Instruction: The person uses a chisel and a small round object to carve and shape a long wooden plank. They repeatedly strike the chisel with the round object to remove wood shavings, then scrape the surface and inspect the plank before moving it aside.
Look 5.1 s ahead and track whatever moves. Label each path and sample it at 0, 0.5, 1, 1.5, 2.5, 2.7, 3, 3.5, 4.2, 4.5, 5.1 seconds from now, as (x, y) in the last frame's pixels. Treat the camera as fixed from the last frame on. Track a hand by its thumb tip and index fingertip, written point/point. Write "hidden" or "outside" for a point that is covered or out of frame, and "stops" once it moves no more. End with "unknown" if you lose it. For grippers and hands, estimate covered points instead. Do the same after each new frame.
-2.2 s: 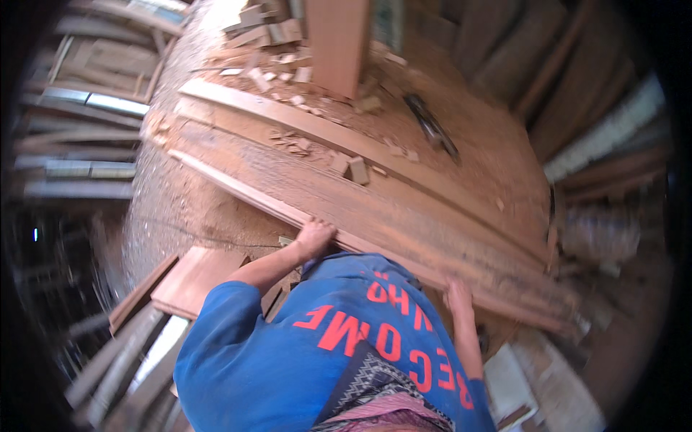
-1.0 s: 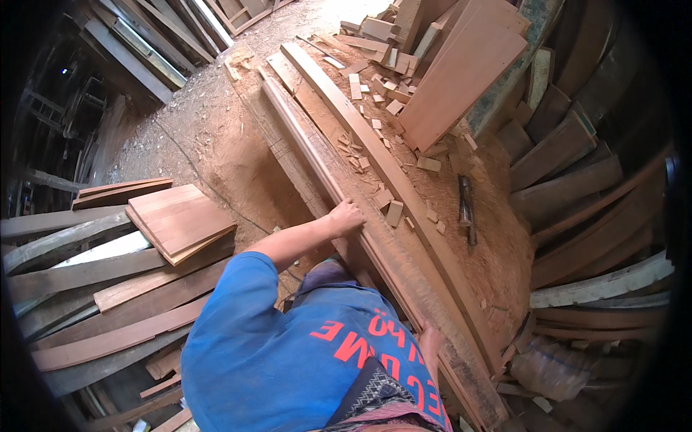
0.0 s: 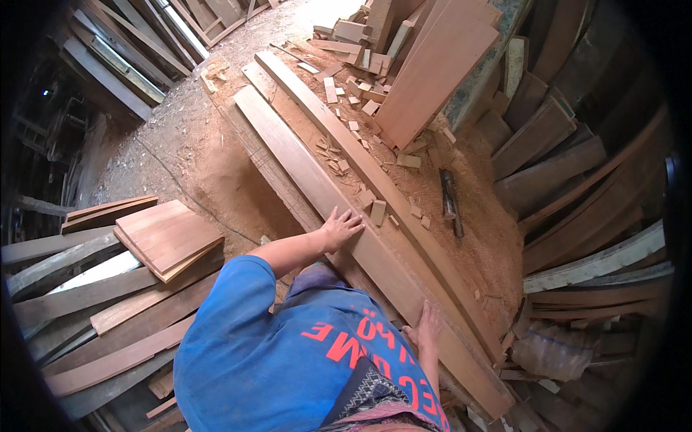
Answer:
long wooden plank: (368, 251) (375, 265) (257, 125) stops
hatchet with dark handle: (450, 193) (450, 193) (447, 189) (441, 189) (454, 224) (461, 239) (390, 215) (264, 129) (257, 112) (265, 89) (289, 90)
wide chisel with wooden handle: (448, 207) (448, 207) (447, 207) (435, 199) (385, 233) (318, 219) (274, 251) (219, 266) (208, 283) (180, 256) (173, 96)
left hand: (338, 244)/(363, 224) (343, 231)/(362, 219) (313, 255)/(321, 227) (299, 274)/(297, 259) (377, 236)/(384, 229) (318, 231)/(316, 222) (273, 263)/(270, 257) (229, 274)/(224, 269) (218, 280)/(215, 282) (187, 251)/(184, 253) (183, 86)/(182, 89)
right hand: (407, 329)/(428, 302) (407, 330)/(428, 301) (451, 217)/(466, 216) (426, 205)/(429, 206) (430, 271)/(446, 267) (425, 271)/(439, 264) (360, 229)/(372, 237) (241, 131)/(256, 135) (232, 124)/(243, 121) (236, 104)/(251, 101) (278, 103)/(287, 107)

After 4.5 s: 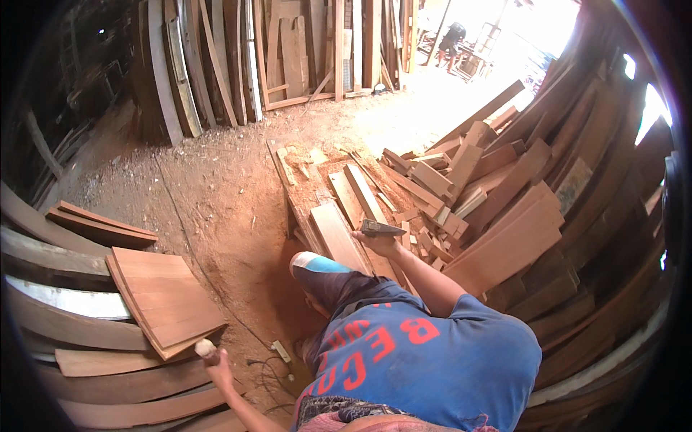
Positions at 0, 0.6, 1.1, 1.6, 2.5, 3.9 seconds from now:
hatchet with dark handle: (378, 230) (392, 224) (404, 220) (402, 213) (400, 204) (389, 189)
wide chisel with wooden handle: (210, 354) (293, 179) (342, 172) (341, 170) (345, 186) (350, 193)
left hand: (221, 353)/(213, 351) (302, 183)/(300, 186) (353, 180)/(346, 179) (354, 180)/(342, 173) (355, 195)/(343, 184) (357, 206)/(349, 192)
right hand: (351, 236)/(360, 236) (377, 243)/(382, 250) (391, 244)/(396, 250) (390, 238)/(397, 245) (387, 229)/(393, 232) (389, 211)/(392, 211)

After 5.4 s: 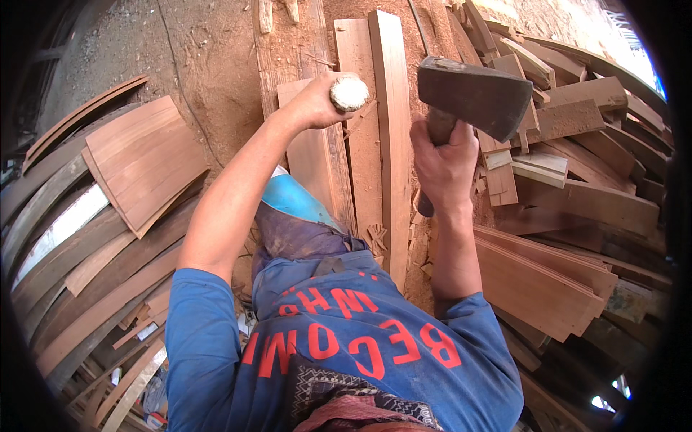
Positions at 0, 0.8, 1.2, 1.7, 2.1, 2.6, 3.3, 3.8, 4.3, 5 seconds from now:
hatchet with dark handle: (456, 108) (404, 126) (405, 118) (373, 144) (246, 239) (221, 336) (200, 317) (236, 348) (290, 370) (300, 382)
wide chisel with wooden handle: (346, 96) (327, 60) (346, 88) (173, 138) (261, 298) (356, 322) (352, 309) (393, 359) (386, 379) (378, 384)
left hand: (355, 116)/(357, 88) (341, 71)/(339, 60) (355, 102)/(357, 82) (196, 135)/(189, 130) (269, 301)/(264, 299) (354, 319)/(349, 323) (351, 302)/(354, 316) (387, 367)/(391, 366) (384, 385)/(387, 382) (372, 388)/(373, 386)
right hand: (413, 119)/(426, 118) (392, 151)/(401, 142) (387, 138)/(394, 123) (361, 174)/(372, 166) (270, 267)/(264, 244) (237, 344)/(227, 334) (213, 313)/(207, 312) (245, 340)/(242, 339) (297, 365)/(294, 364) (306, 378)/(302, 376)

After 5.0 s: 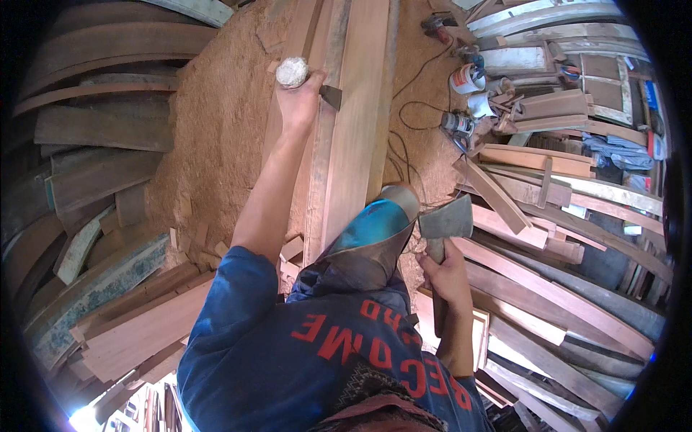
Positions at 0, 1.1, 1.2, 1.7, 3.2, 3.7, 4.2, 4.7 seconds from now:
hatchet with dark handle: (441, 229) (411, 13) (395, 20) (435, 82) (410, 112) (409, 108) (326, 88) (442, 182)
wide chisel with wooden handle: (306, 82) (316, 80) (301, 83) (308, 79) (274, 96) (305, 89) (321, 100) (332, 124)
left hand: (322, 72)/(319, 75) (340, 73)/(331, 71) (325, 73)/(319, 73) (327, 72)/(321, 72) (290, 84)/(286, 84) (323, 79)/(320, 76) (344, 86)/(341, 84) (333, 121)/(327, 100)
right hand: (420, 256)/(426, 250) (365, 49)/(386, 35) (372, 63)/(393, 56) (405, 114)/(422, 105) (404, 152)/(413, 132) (397, 148)/(408, 133) (357, 118)/(359, 111) (422, 207)/(432, 183)

